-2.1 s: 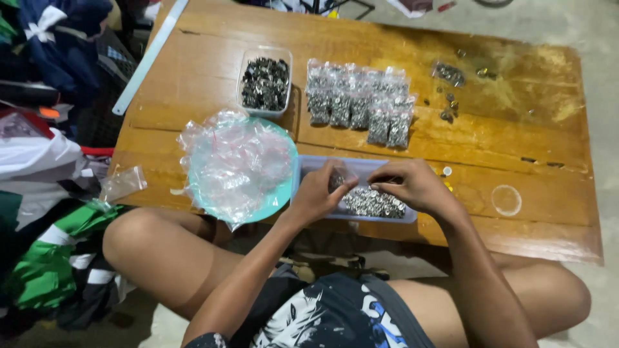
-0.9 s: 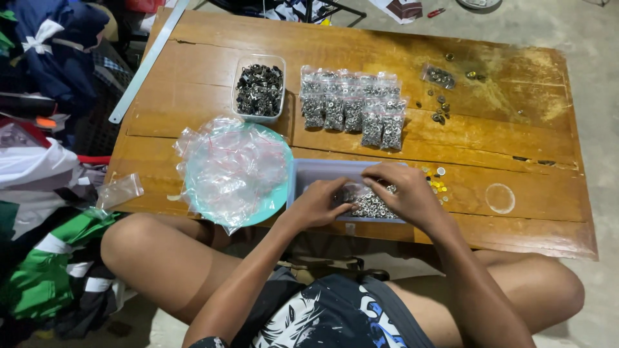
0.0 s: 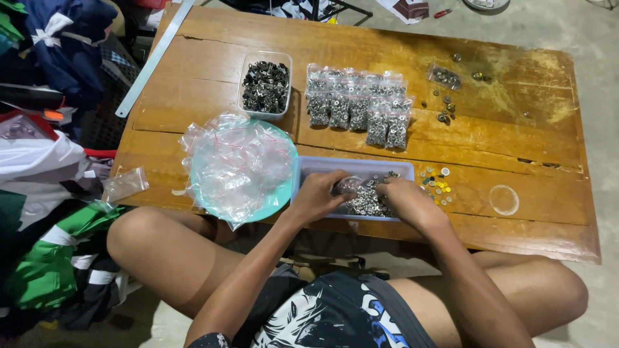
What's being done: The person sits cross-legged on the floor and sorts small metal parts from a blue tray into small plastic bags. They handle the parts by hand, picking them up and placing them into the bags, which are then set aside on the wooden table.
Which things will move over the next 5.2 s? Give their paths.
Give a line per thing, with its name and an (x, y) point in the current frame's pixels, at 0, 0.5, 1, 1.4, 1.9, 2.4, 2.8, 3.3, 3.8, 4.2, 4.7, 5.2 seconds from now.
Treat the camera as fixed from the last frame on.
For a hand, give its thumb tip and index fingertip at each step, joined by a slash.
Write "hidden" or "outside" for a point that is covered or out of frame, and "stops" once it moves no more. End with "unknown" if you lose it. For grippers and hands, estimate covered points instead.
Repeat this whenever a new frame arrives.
right hand: (390, 202)/(379, 196) (394, 195)/(385, 194) (396, 193)/(392, 195) (397, 194)/(389, 195) (371, 179)/(365, 173) (371, 186)/(364, 177) (376, 200)/(370, 196) (378, 195)/(372, 187) (386, 194)/(374, 190) (387, 192)/(373, 183) (378, 177)/(369, 173) (366, 189)/(357, 179)

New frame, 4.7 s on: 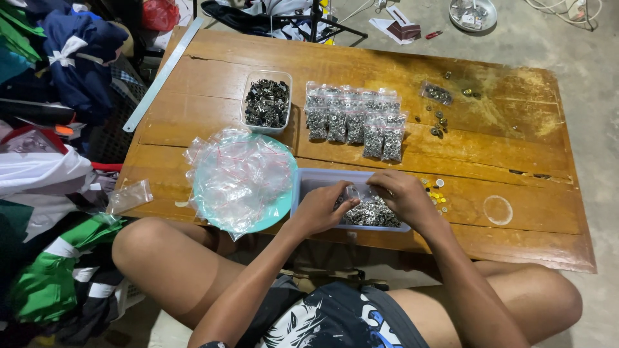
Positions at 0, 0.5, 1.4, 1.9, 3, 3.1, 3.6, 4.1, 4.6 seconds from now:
right hand: (375, 188)/(366, 184) (364, 199)/(355, 189) (363, 199)/(359, 193) (362, 201)/(357, 197) (370, 204)/(365, 196) (367, 217)/(364, 202) (380, 212)/(370, 202) (376, 199)/(367, 194) (367, 187)/(359, 181)

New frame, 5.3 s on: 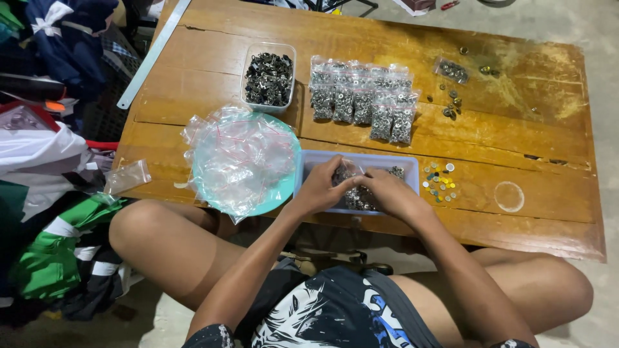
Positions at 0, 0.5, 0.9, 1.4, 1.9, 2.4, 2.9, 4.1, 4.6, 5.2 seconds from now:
small clear zip bag of metal parts: (346, 173) (349, 174) (350, 176) (358, 184) (358, 183) (355, 179) (351, 177) (357, 182) (353, 180) (347, 174)
left hand: (361, 180)/(352, 169) (366, 176)/(348, 174) (362, 183)/(353, 176) (360, 194)/(361, 177) (359, 193)/(361, 177) (361, 193)/(362, 175) (361, 186)/(354, 177) (363, 196)/(360, 176) (363, 193)/(356, 179) (360, 182)/(357, 169)
right hand: (371, 197)/(362, 184) (379, 194)/(374, 192) (376, 181)/(369, 174) (373, 184)/(366, 176) (378, 176)/(370, 166) (379, 200)/(373, 192) (383, 191)/(378, 184) (376, 184)/(364, 173) (373, 196)/(370, 177) (362, 192)/(356, 186)

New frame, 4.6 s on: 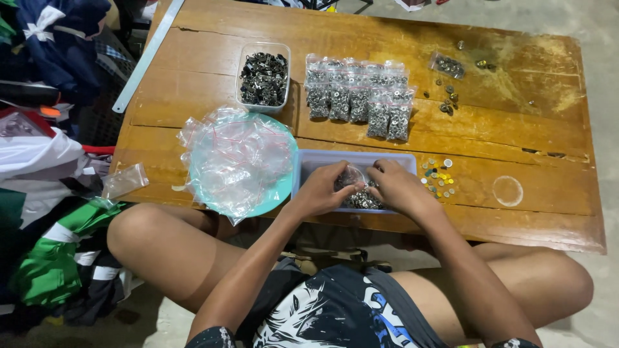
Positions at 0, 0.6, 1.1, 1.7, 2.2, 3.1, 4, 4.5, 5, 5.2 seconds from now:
left hand: (359, 191)/(353, 177) (357, 180)/(353, 167) (359, 185)/(354, 170) (360, 185)/(355, 170) (360, 186)/(355, 171) (358, 191)/(353, 170) (358, 196)/(356, 174) (355, 199)/(358, 178) (358, 188)/(353, 158) (352, 187)/(353, 156)
right hand: (371, 193)/(367, 174) (359, 190)/(353, 184) (370, 195)/(363, 188) (379, 193)/(376, 181) (388, 186)/(379, 178) (375, 179)/(367, 170) (371, 180)/(362, 172) (375, 177)/(367, 169) (394, 192)/(385, 188) (383, 191)/(381, 178)

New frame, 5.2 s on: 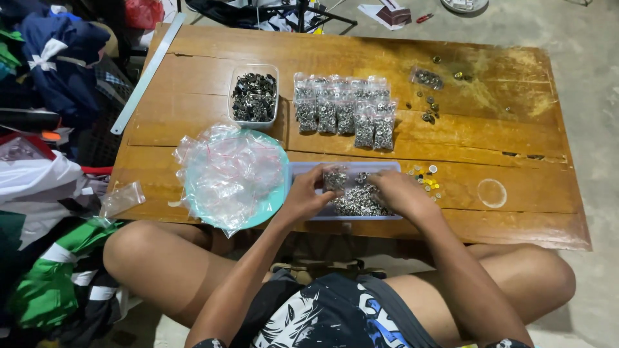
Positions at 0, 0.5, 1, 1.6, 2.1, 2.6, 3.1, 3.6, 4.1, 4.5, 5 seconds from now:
small clear zip bag of metal parts: (335, 179) (333, 180) (329, 182) (339, 189) (341, 190) (337, 188) (338, 188) (342, 193) (344, 194) (341, 194) (320, 175)
left hand: (341, 195)/(341, 165) (346, 193)/(341, 173) (344, 186)/(341, 178) (349, 199)/(345, 181) (349, 196)/(347, 185) (348, 192)/(344, 182) (348, 192)/(344, 180) (351, 198)/(346, 183) (350, 205)/(348, 189) (348, 209)/(349, 184) (338, 177)/(331, 163)
right hand: (372, 198)/(369, 186) (377, 198)/(370, 195) (379, 197)/(372, 194) (363, 184)/(356, 174) (367, 182)/(360, 173) (376, 189)/(370, 188) (356, 194)/(353, 191) (368, 193)/(363, 185) (358, 193)/(347, 189) (359, 183)/(352, 177) (346, 198)/(343, 190)

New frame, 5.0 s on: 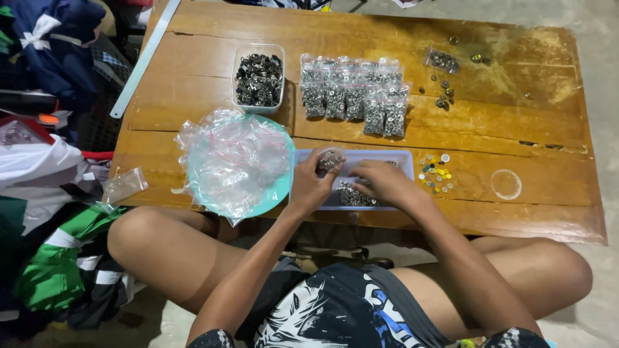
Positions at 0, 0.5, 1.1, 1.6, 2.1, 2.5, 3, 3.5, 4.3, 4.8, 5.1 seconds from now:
small clear zip bag of metal parts: (329, 162) (334, 169) (352, 181) (351, 178) (344, 174) (338, 171) (349, 176) (347, 174) (341, 169) stops
left hand: (348, 165)/(341, 150) (353, 170)/(346, 161) (359, 191)/(350, 178) (358, 193)/(354, 167) (358, 180)/(355, 164) (355, 173)/(349, 160) (360, 185)/(348, 176) (358, 182)/(350, 176) (354, 174)/(349, 164) stops
right hand: (355, 187)/(352, 178) (363, 187)/(359, 179) (364, 175)/(356, 168) (375, 167)/(366, 157) (361, 192)/(357, 173) (376, 181)/(371, 178) (365, 170)/(360, 164) (375, 164)/(368, 155) (381, 187)/(379, 183) (377, 186)/(381, 182) (375, 203)/(376, 181)

